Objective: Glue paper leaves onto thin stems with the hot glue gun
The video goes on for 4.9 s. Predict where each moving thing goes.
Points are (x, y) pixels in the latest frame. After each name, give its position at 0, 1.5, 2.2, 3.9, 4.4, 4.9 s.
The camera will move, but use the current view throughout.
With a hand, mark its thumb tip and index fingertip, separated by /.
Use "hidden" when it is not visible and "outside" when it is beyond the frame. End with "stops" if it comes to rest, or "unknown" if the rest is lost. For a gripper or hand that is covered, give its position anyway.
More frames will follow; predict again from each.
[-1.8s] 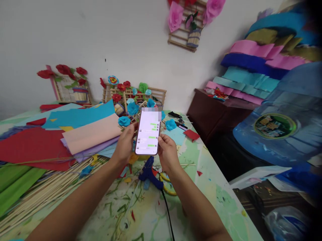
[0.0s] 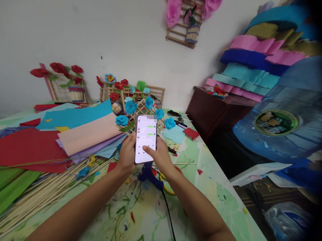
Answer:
smartphone: (146, 139) (144, 136) (139, 172) (108, 175) (118, 176) (115, 181)
left hand: (138, 131)/(142, 131) (135, 130)/(139, 131) (126, 153)/(129, 152) unknown
right hand: (143, 146)/(147, 138) (141, 154)/(146, 136) (135, 199)/(142, 172) (104, 203)/(114, 174) (116, 198)/(124, 174) (109, 205)/(119, 178)

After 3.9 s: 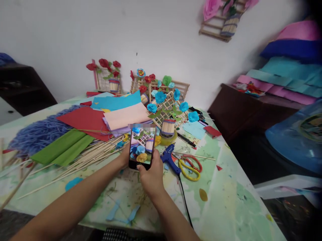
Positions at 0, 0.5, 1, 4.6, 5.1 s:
smartphone: (142, 147) (148, 151) (146, 153) (142, 156) (143, 156)
right hand: (139, 166)/(146, 147) (146, 166)/(152, 150) (141, 169)/(149, 152) (139, 175)/(144, 154) (139, 174)/(145, 155)

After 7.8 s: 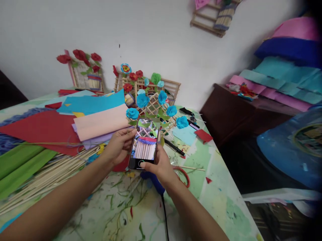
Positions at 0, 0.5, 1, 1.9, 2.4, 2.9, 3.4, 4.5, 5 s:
smartphone: (145, 144) (144, 145) (144, 146) (146, 147) (182, 133) (196, 147) stops
thin stem: (126, 135) (126, 136) (127, 136) (127, 136) (126, 131) (131, 138) (137, 144) (139, 144) (140, 144)
left hand: (139, 131)/(136, 135) (138, 131)/(136, 134) (138, 132)/(138, 133) (140, 132)/(138, 136) (130, 127)/(136, 125) (136, 133)/(137, 132) (141, 150)/(139, 141) (140, 142)/(140, 145) (141, 142)/(139, 147)
right hand: (142, 163)/(147, 143) (151, 169)/(144, 144) (151, 171)/(144, 146) (154, 147)/(149, 144) (187, 134)/(182, 135) (203, 136)/(202, 133) (129, 155)/(130, 147) (140, 149)/(137, 156) (143, 149)/(139, 157)

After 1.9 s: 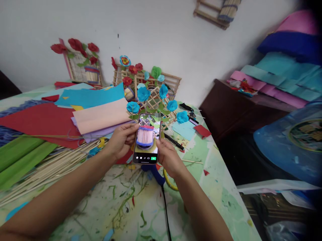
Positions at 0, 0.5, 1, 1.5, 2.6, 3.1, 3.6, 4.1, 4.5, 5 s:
smartphone: (147, 140) (182, 128) (195, 141) stops
thin stem: (129, 129) (127, 124) (133, 131) (140, 136) (141, 136) (142, 137) (142, 138) (141, 133) (142, 137) (141, 138)
left hand: (141, 126)/(139, 129) (131, 121)/(137, 119) (137, 126)/(138, 125) (144, 141)/(142, 133) (143, 134)/(143, 137) (144, 135)/(141, 140) (144, 136)/(142, 139) (138, 130)/(140, 130) (143, 136)/(141, 140) (144, 136)/(141, 139)
right hand: (155, 140)/(150, 137) (188, 128)/(182, 129) (203, 130)/(202, 128) (133, 146)/(133, 139) (143, 141)/(139, 148) (145, 142)/(141, 149) (144, 141)/(141, 148) (146, 141)/(142, 146) (146, 141)/(139, 145) (146, 141)/(142, 145)

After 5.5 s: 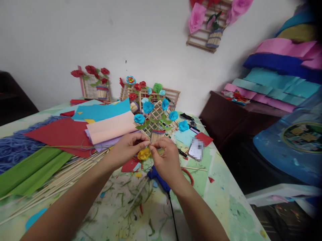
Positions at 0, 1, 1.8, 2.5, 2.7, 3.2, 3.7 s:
red and yellow handled scissors: (187, 177) (187, 177) (187, 177) (187, 177) (187, 177) (187, 177) (177, 176)
thin stem: (150, 144) (152, 145) (147, 139) (148, 142) (150, 143) (139, 130) (143, 141)
left hand: (152, 143)/(148, 147) (153, 145)/(151, 148) (145, 138)/(143, 143) (151, 143)/(148, 146) (151, 144)/(149, 146) (145, 140)/(143, 142) (144, 142)/(143, 143)
right hand: (152, 146)/(149, 150) (156, 148)/(155, 153) (170, 140)/(174, 147) (149, 144)/(149, 151) (150, 145)/(150, 151) (166, 138)/(163, 142) (163, 181)/(169, 178)

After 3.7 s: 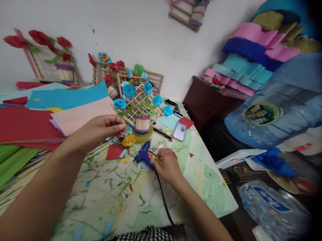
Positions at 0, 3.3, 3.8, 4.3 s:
thin stem: (126, 126) (137, 139) (136, 138) (132, 135)
left hand: (127, 127)/(126, 128) (138, 136)/(137, 137) (136, 135)/(136, 137) (133, 133)/(133, 134)

